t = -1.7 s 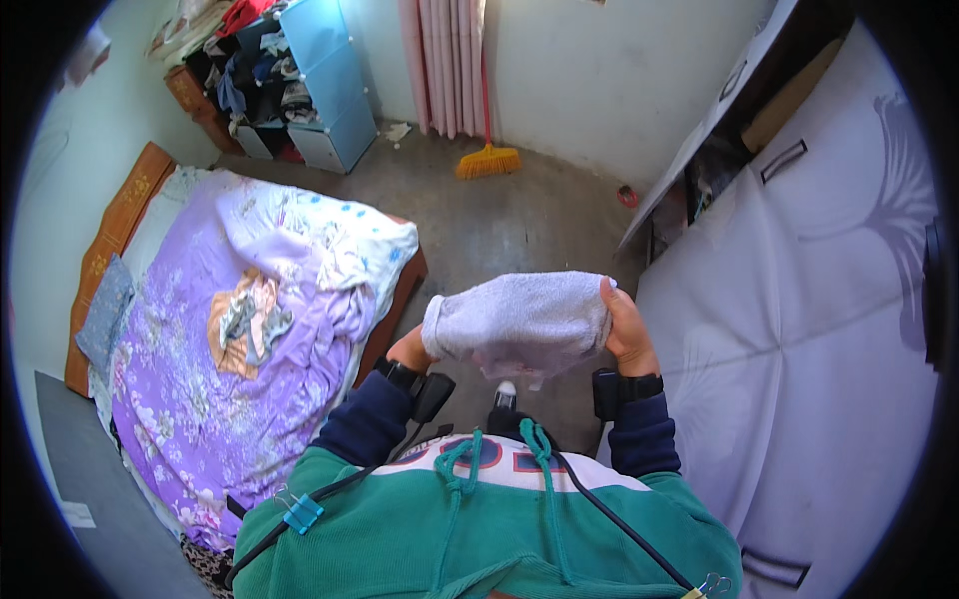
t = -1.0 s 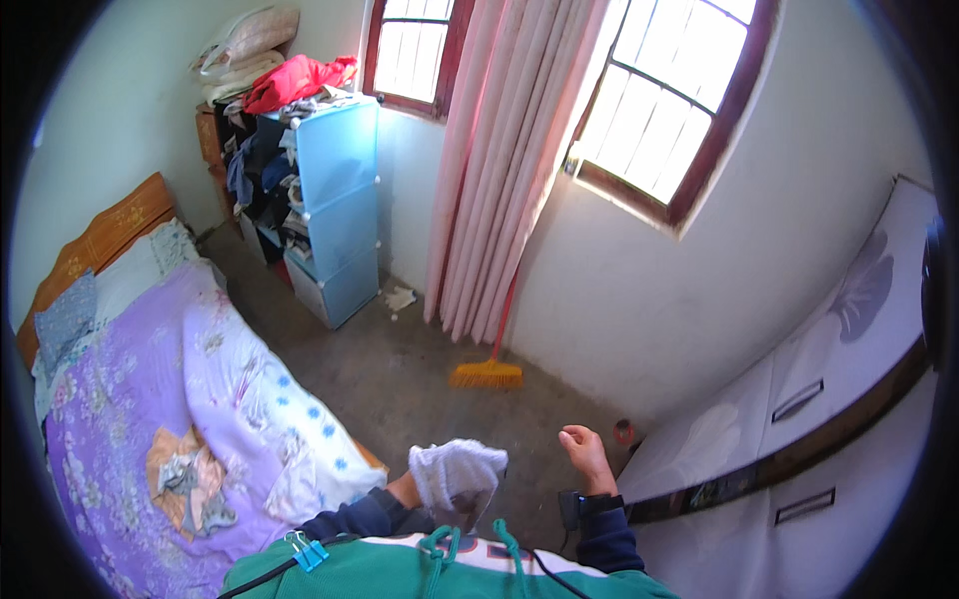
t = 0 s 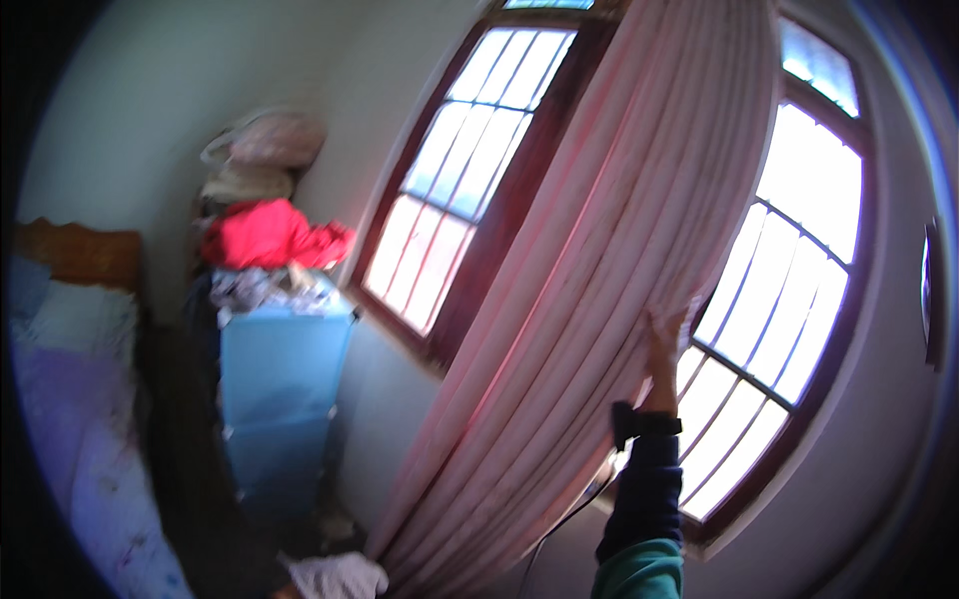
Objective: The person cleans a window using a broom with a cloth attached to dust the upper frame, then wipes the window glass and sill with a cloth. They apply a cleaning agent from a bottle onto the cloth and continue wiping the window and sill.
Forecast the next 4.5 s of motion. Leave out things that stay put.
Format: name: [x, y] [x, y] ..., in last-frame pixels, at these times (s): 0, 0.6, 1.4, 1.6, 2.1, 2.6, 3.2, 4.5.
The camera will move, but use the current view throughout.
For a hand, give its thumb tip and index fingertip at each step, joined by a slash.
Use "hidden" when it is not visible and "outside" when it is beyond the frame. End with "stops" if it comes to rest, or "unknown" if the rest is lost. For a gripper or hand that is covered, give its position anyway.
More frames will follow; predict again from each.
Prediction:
white towel cloth: [336, 578] [331, 539] [327, 491] [330, 494] [323, 550] [330, 573] outside [504, 569]
pink curtain: [599, 285] [447, 121] [441, 299] [442, 370] stops
left hand: [350, 594]/[354, 571] [318, 458]/[330, 440] [344, 522]/[359, 518] [349, 529]/[368, 524] [336, 576]/[347, 566] [331, 591]/[339, 582] outside [554, 574]/[566, 564]
right hand: [640, 306]/[692, 296] [458, 153]/[466, 134] [439, 384]/[452, 367] [496, 505]/[505, 508] [518, 545]/[502, 547] outside outside unknown

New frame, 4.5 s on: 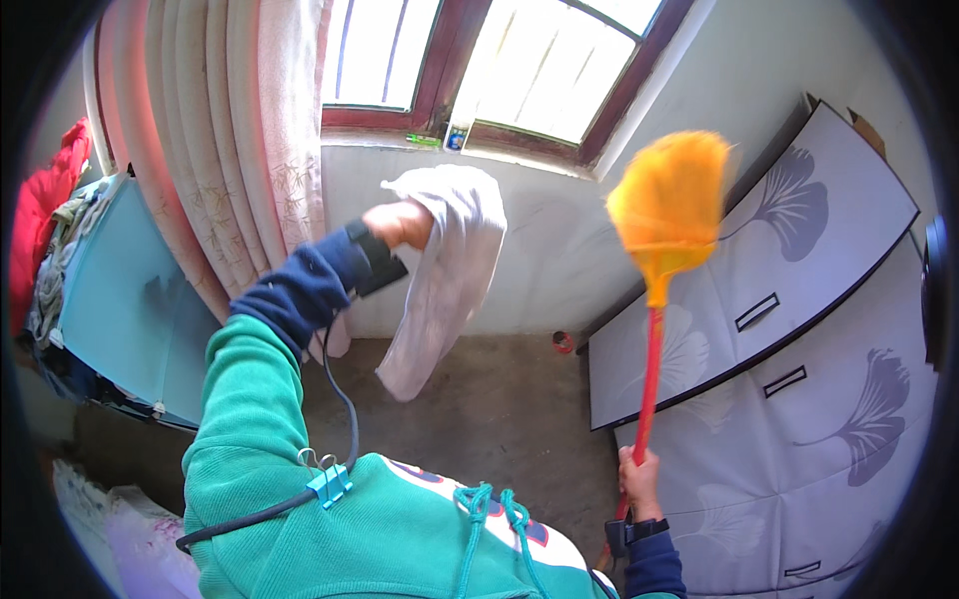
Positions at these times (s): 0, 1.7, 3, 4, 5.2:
white towel cloth: [450, 262] [472, 328] [503, 324] [576, 52] hidden
yellow broom with red handle: [662, 262] [419, 408] [436, 365] [603, 62] hidden
left hand: [496, 237]/[499, 221] [541, 177]/[526, 176] [381, 337]/[394, 315] [464, 363]/[458, 346] outside
right hand: [625, 446]/[628, 456] [568, 457]/[571, 464] [582, 438]/[583, 444] [559, 268]/[549, 277] [455, 66]/[468, 43]

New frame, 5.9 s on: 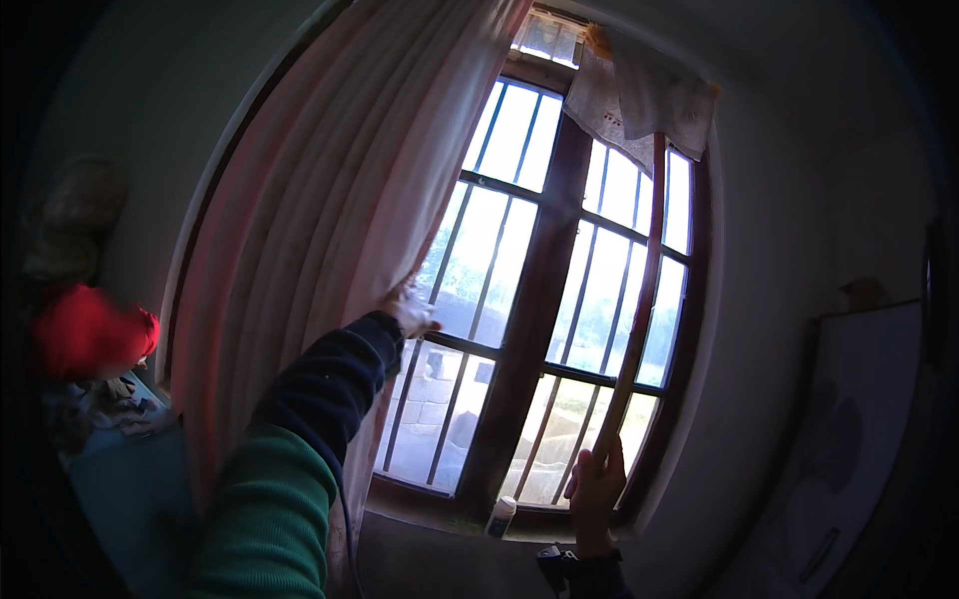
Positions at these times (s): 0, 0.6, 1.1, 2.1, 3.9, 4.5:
white towel cloth: [641, 97] outside [474, 49] [481, 29] [512, 49] [556, 68]
yellow broom with red handle: [658, 105] [576, 10] [492, 49] [491, 35] [543, 60] [574, 80]
pink curtain: [330, 240] [257, 181] [262, 186] [266, 201] [286, 210] [293, 209]
left hand: [437, 327]/[426, 310] [241, 206]/[227, 170] [239, 203]/[236, 178] [264, 228]/[261, 193] [286, 247]/[283, 211] [295, 247]/[292, 223]
right hand: [580, 452]/[600, 429] [614, 342]/[623, 321] [535, 286]/[548, 256] [524, 165]/[539, 139] [624, 312]/[640, 287] [649, 264]/[656, 247]

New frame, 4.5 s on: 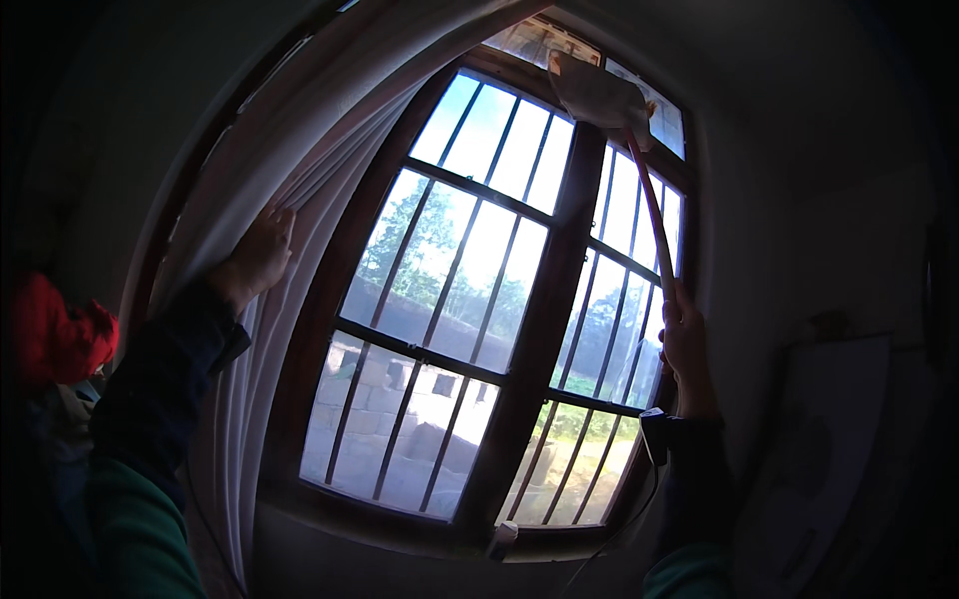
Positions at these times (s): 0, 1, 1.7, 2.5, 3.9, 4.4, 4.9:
white towel cloth: [602, 96] [600, 97] [507, 58] [588, 94] [657, 126] [653, 148] [670, 124]
yellow broom with red handle: [619, 111] [624, 109] [563, 44] [622, 121] [668, 140] [676, 163] [686, 134]
pink curtain: [285, 202] [278, 213] [280, 212] [274, 211] [269, 217] [274, 210] [267, 216]
left hand: [288, 249]/[286, 219] [289, 254]/[288, 218] [290, 258]/[289, 218] [292, 258]/[293, 218] [297, 266]/[301, 227] [302, 267]/[308, 228] [291, 264]/[294, 223]
right hand: [669, 301]/[672, 284] [718, 324]/[729, 287] [695, 260]/[697, 224] [616, 382]/[634, 356] [699, 294]/[709, 269] [717, 351]/[726, 330] [695, 230]/[701, 218]

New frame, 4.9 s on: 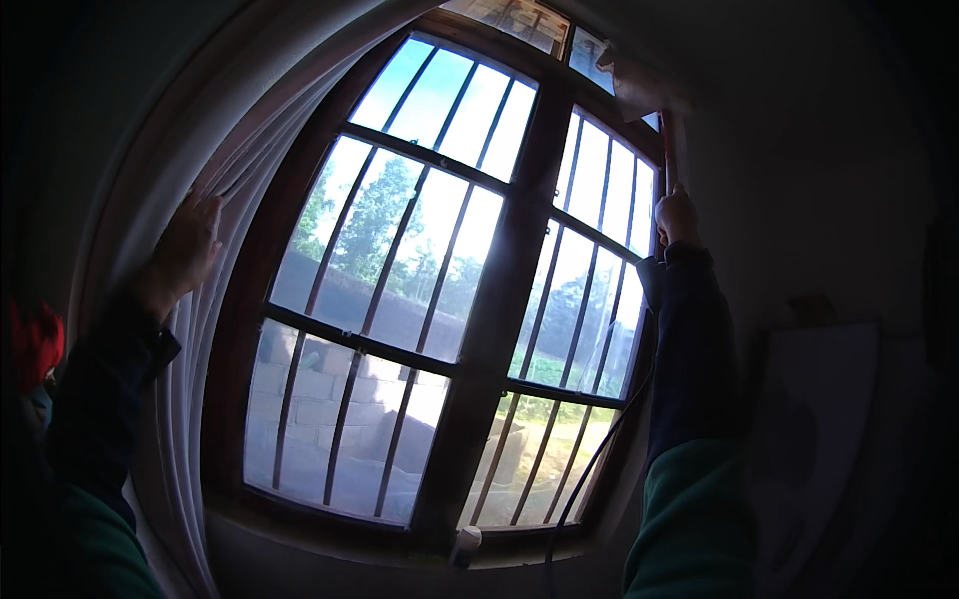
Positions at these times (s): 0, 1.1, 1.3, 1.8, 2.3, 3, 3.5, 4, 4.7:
white towel cloth: [644, 85] [664, 109] [673, 101] [696, 156] [707, 198] [694, 263] [590, 256] [636, 231] [645, 301]
yellow broom with red handle: [662, 96] [687, 123] [689, 110] [716, 160] [730, 202] [700, 167] [596, 185] [652, 152] [644, 224]
pink curtain: [195, 195] [201, 198] [190, 200] [201, 207] [208, 232] [227, 397] stops
left hand: [216, 245]/[218, 199] [218, 248]/[222, 206] [213, 248]/[216, 204] [232, 255]/[232, 214] [278, 297]/[273, 243] [564, 595]/[558, 578] [529, 582]/[532, 586] [597, 494]/[581, 504] [622, 587]/[628, 593]
right hand: [673, 200]/[679, 187] [692, 221]/[701, 217] [697, 196]/[704, 195] [767, 325]/[775, 291] [724, 444]/[739, 440] [601, 533]/[607, 531] [524, 541]/[539, 532] [586, 453]/[592, 437] [613, 561]/[616, 542]

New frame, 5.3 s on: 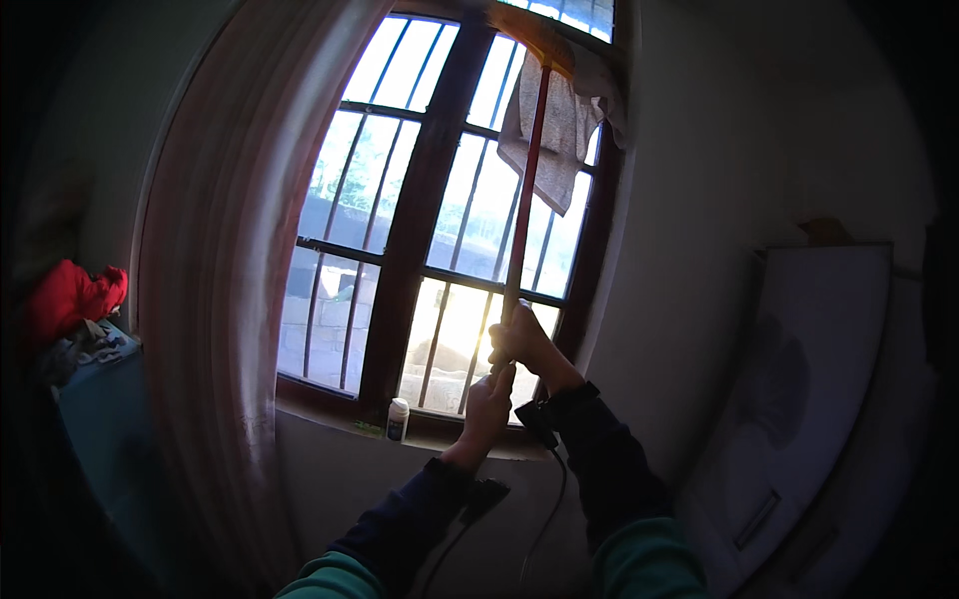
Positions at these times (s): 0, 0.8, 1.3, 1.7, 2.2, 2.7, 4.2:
white towel cloth: [557, 127] [455, 137] [469, 124] [526, 99] [537, 167] [578, 142] [544, 314]
yellow broom with red handle: [544, 52] [424, 74] [429, 69] [492, 45] [493, 115] [539, 77] [458, 342]
left hand: [508, 366]/[507, 391] [444, 490]/[436, 459] [449, 476]/[442, 452] [483, 382]/[476, 393] [485, 507]/[487, 491] [511, 402]/[515, 422] [456, 331]/[414, 246]
right hand: [491, 328]/[500, 314] [413, 438]/[422, 416] [417, 419]/[435, 398] [461, 330]/[479, 321] [462, 461]/[480, 444] [496, 364]/[502, 358] outside

